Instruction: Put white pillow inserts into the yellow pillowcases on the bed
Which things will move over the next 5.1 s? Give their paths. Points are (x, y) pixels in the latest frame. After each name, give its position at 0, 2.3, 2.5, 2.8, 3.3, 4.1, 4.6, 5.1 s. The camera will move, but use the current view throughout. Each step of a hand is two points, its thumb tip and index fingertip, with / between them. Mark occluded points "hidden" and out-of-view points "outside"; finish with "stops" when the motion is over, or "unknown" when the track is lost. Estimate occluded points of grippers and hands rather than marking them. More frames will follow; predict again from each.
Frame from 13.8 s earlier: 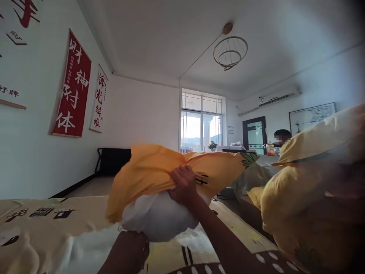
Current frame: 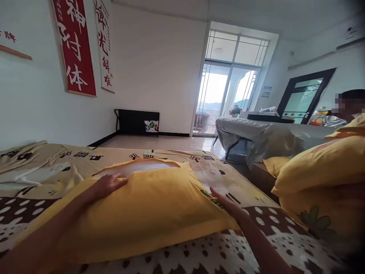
yellow pillowcase: (143, 209) (172, 174) (154, 139) (161, 159) (155, 183) (149, 183) (153, 159) (173, 108)
white pillow insert: (143, 167) (175, 135) (172, 118) (170, 181) (160, 217) (158, 225) (164, 178) (175, 138)
left hand: (128, 180)/(124, 183) (117, 127)/(114, 135) (98, 83)/(103, 95) (170, 130)/(169, 132) (147, 163)/(153, 161) (96, 186)/(108, 166) (143, 115)/(144, 118) unknown

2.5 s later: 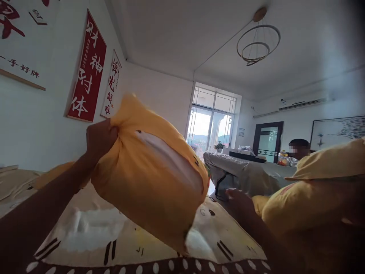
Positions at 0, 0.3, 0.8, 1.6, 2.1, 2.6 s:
yellow pillowcase: (151, 179) (155, 199) (150, 228) (145, 228) (148, 199) (168, 152)
white pillow insert: (168, 161) (162, 225) (154, 270) outside (156, 222) (169, 178)
left hand: (116, 132)/(115, 139) (165, 171)/(164, 172) (144, 205)/(149, 203) (90, 231)/(104, 207) (145, 157)/(144, 159) unknown

